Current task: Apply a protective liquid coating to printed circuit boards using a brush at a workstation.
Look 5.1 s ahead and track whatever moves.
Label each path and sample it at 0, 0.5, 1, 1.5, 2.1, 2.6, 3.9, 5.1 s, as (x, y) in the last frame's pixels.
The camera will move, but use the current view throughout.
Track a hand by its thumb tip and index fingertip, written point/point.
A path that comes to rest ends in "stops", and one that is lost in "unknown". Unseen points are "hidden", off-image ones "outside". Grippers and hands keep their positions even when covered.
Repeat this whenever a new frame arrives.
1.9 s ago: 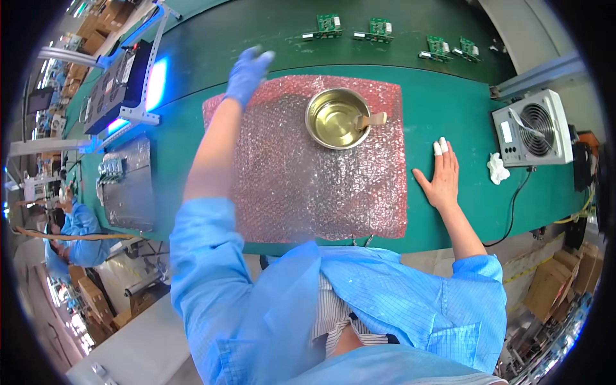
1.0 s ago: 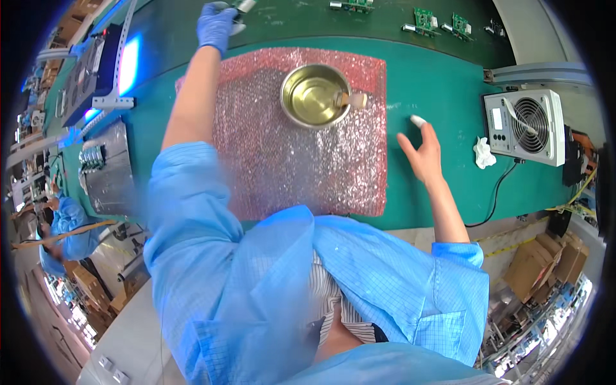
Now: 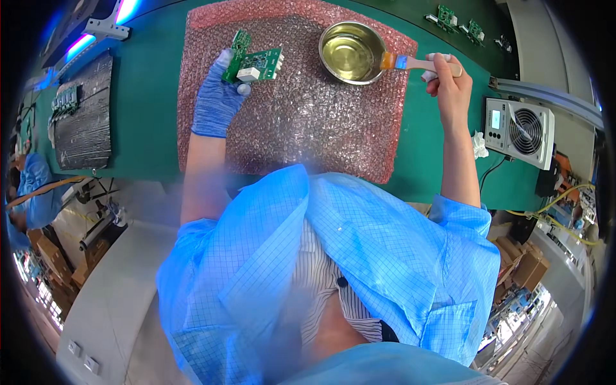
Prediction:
green circuit board: (258, 64) (279, 59) (288, 57) (301, 59) (297, 55) (310, 64) (300, 56) (305, 56)
wooden-handled brush: (417, 64) (399, 59) (420, 67) (405, 62) (426, 64) (382, 53) (364, 82) (359, 46)
left hand: (225, 54)/(236, 54) (249, 56)/(255, 51) (258, 59)/(261, 45) (269, 50)/(275, 40) (266, 29)/(281, 30) (300, 32)/(309, 34) (288, 32)/(289, 26) (288, 26)/(292, 21)
right hand: (439, 55)/(428, 58) (405, 62)/(403, 59) (435, 66)/(429, 64) (417, 65)/(413, 60) (441, 68)/(436, 62) (398, 59)/(389, 48) (370, 83)/(366, 75) (365, 52)/(359, 43)

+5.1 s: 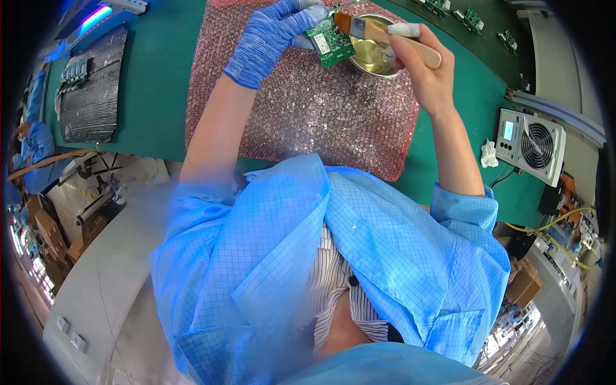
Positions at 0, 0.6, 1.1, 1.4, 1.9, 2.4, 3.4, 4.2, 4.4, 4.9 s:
green circuit board: (330, 41) (321, 16) outside hidden hidden hidden hidden hidden hidden hidden
wooden-handled brush: (385, 38) (365, 57) (370, 47) (395, 48) (416, 50) (407, 65) (415, 49) (384, 53) (398, 63) (373, 39)
left hand: (315, 10)/(319, 6) (296, 3)/outside outside outside outside outside (316, 15)/(324, 6) (323, 10)/(326, 12) (313, 2)/(320, 3) outside/(325, 7)
right hand: (392, 44)/(386, 36) (375, 55)/(372, 52) (381, 46)/(378, 44) (407, 51)/(405, 48) (431, 56)/(427, 54) (417, 63)/(413, 63) (433, 54)/(427, 45) (396, 58)/(391, 48) (409, 65)/(403, 60) (384, 48)/(381, 33)

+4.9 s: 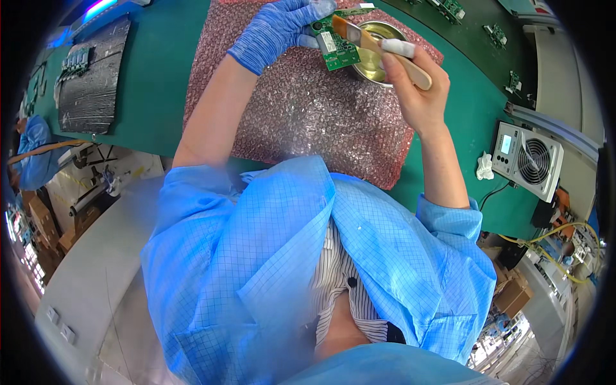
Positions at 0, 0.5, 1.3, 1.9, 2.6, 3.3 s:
green circuit board: (336, 43) (335, 45) (329, 37) (326, 21) (325, 12) outside
wooden-handled brush: (377, 47) (373, 56) (377, 76) (374, 69) (363, 61) (412, 31)
left hand: (328, 2)/(330, 11) (330, 12)/(332, 15) (318, 10)/(322, 10) (298, 5)/outside outside outside
right hand: (387, 57)/(385, 41) (380, 64)/(379, 53) (389, 76)/(385, 67) (383, 72)/(384, 63) (372, 60)/(372, 59) (422, 39)/(420, 31)

